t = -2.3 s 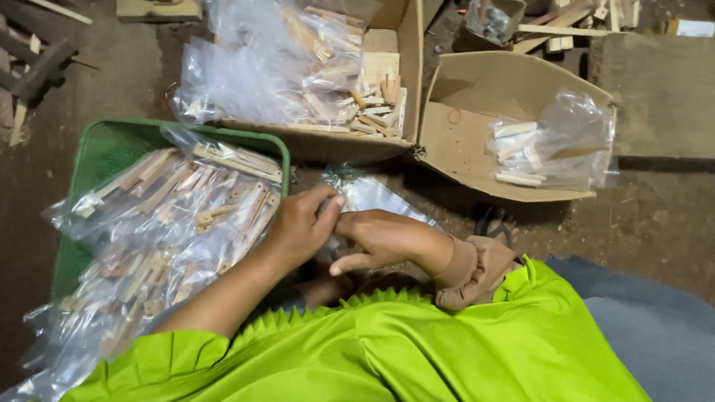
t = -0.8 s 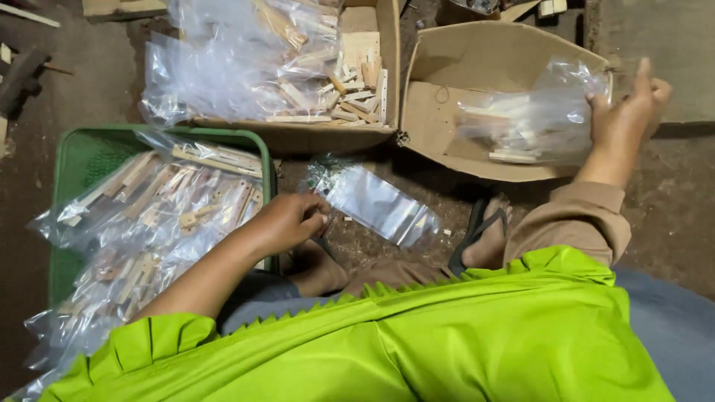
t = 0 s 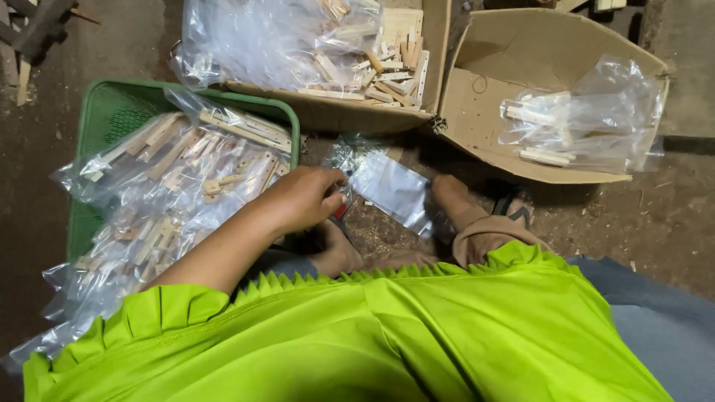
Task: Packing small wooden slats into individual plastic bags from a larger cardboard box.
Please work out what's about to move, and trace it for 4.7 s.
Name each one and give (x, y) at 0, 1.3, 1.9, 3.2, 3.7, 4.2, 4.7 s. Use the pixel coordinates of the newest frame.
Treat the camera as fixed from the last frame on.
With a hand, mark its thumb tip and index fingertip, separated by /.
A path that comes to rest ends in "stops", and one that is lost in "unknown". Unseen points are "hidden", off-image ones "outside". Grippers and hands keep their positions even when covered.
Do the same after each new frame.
clear plastic bag: (391, 190) (355, 212) (359, 180) (287, 141) (285, 121) (296, 135) (306, 155)
pair of small wooden slats: hidden hidden hidden hidden hidden (385, 70) (332, 141)
left hand: (342, 198)/(343, 188) (339, 210)/(343, 192) (333, 190)/(318, 146) (260, 127)/(272, 108) (282, 127)/(284, 124) (292, 130)/(292, 130) (292, 125)/(300, 145)
right hand: (439, 189)/(439, 192) (367, 205)/(352, 176) (385, 157)/(395, 156) (389, 89)/(391, 84) (396, 58)/(392, 47) (391, 90)/(395, 81) (373, 154)/(369, 132)

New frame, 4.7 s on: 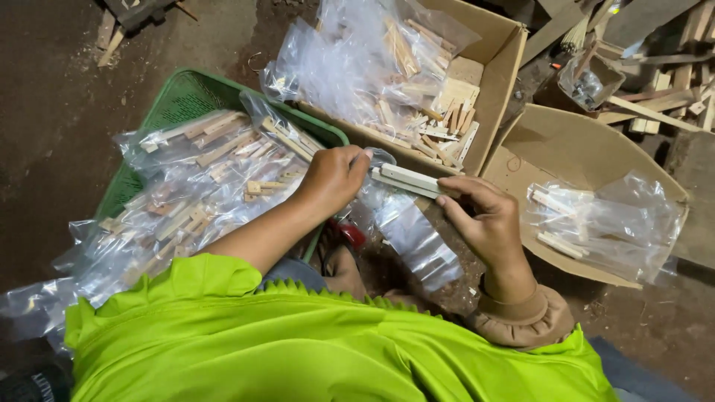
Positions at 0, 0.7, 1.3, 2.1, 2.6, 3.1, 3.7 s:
clear plastic bag: (366, 184) (400, 224) (468, 222) (587, 191) (613, 215) stops
pair of small wooden slats: (409, 181) (413, 217) (416, 247) (526, 185) (567, 210) stops
clear plastic bag: hidden hidden hidden (454, 242) (454, 242) (454, 242) (431, 242)
clear wrapper with red print: (364, 221) (364, 221) (364, 221) (364, 221) (364, 221) (364, 221) (387, 210)
left hand: (363, 155)/(363, 174) (410, 245)/(421, 172) (401, 258)/(410, 263) (371, 215)/(381, 217) (377, 227)/(382, 214) (365, 230)/(367, 216) (370, 234)/(371, 216)
right hand: (433, 200)/(437, 181) (419, 270)/(395, 236) (557, 215)/(546, 222) (693, 173)/(702, 183) (538, 164)/(542, 156) (429, 244)/(435, 236) (422, 239)/(425, 233)

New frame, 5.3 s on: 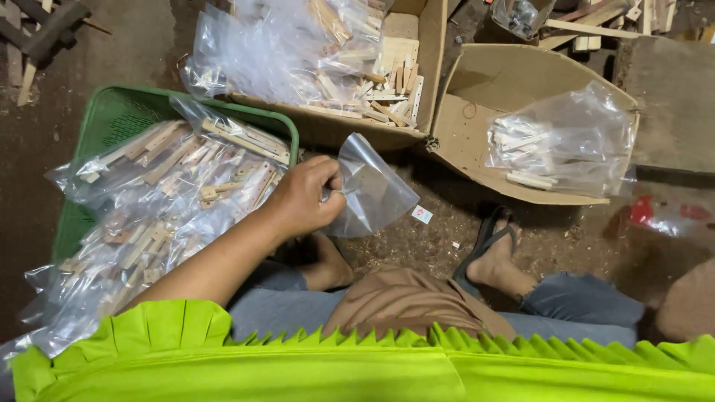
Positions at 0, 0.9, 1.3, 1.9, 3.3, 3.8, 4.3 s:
clear plastic bag: (369, 192) hidden hidden (222, 93) (174, 131) (134, 126) (135, 163)
left hand: (337, 192)/(333, 191) (351, 216)/(339, 189) (358, 211)/(352, 217) (329, 181)/(329, 170) (305, 146)/(307, 144) (305, 145)/(306, 143) (303, 148)/(304, 150)

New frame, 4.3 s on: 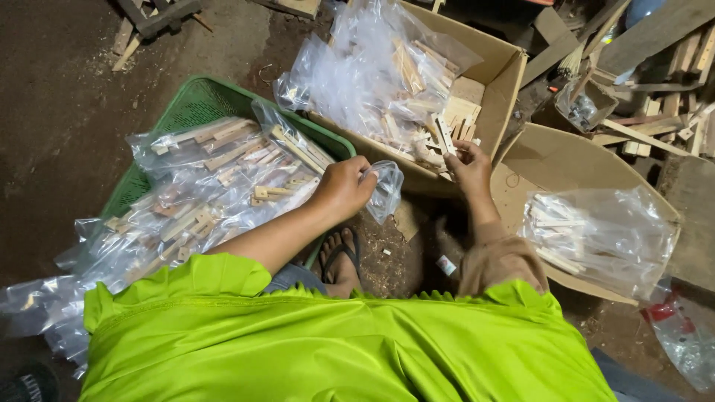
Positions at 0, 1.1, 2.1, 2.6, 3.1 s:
clear plastic bag: (383, 190) (411, 226) (496, 242) (545, 210) (558, 212)
pair of small wooden slats: (444, 138) hidden (443, 290) (449, 262) (489, 239)
left hand: (372, 176)/(370, 178) (424, 270)/(432, 193) (421, 293)/(437, 255) (420, 281)/(425, 259) (404, 255)/(405, 257)
right hand: (446, 156)/(452, 143) (422, 247)/(407, 218) (608, 211)/(567, 180) outside/(681, 176) (679, 201)/(677, 198)

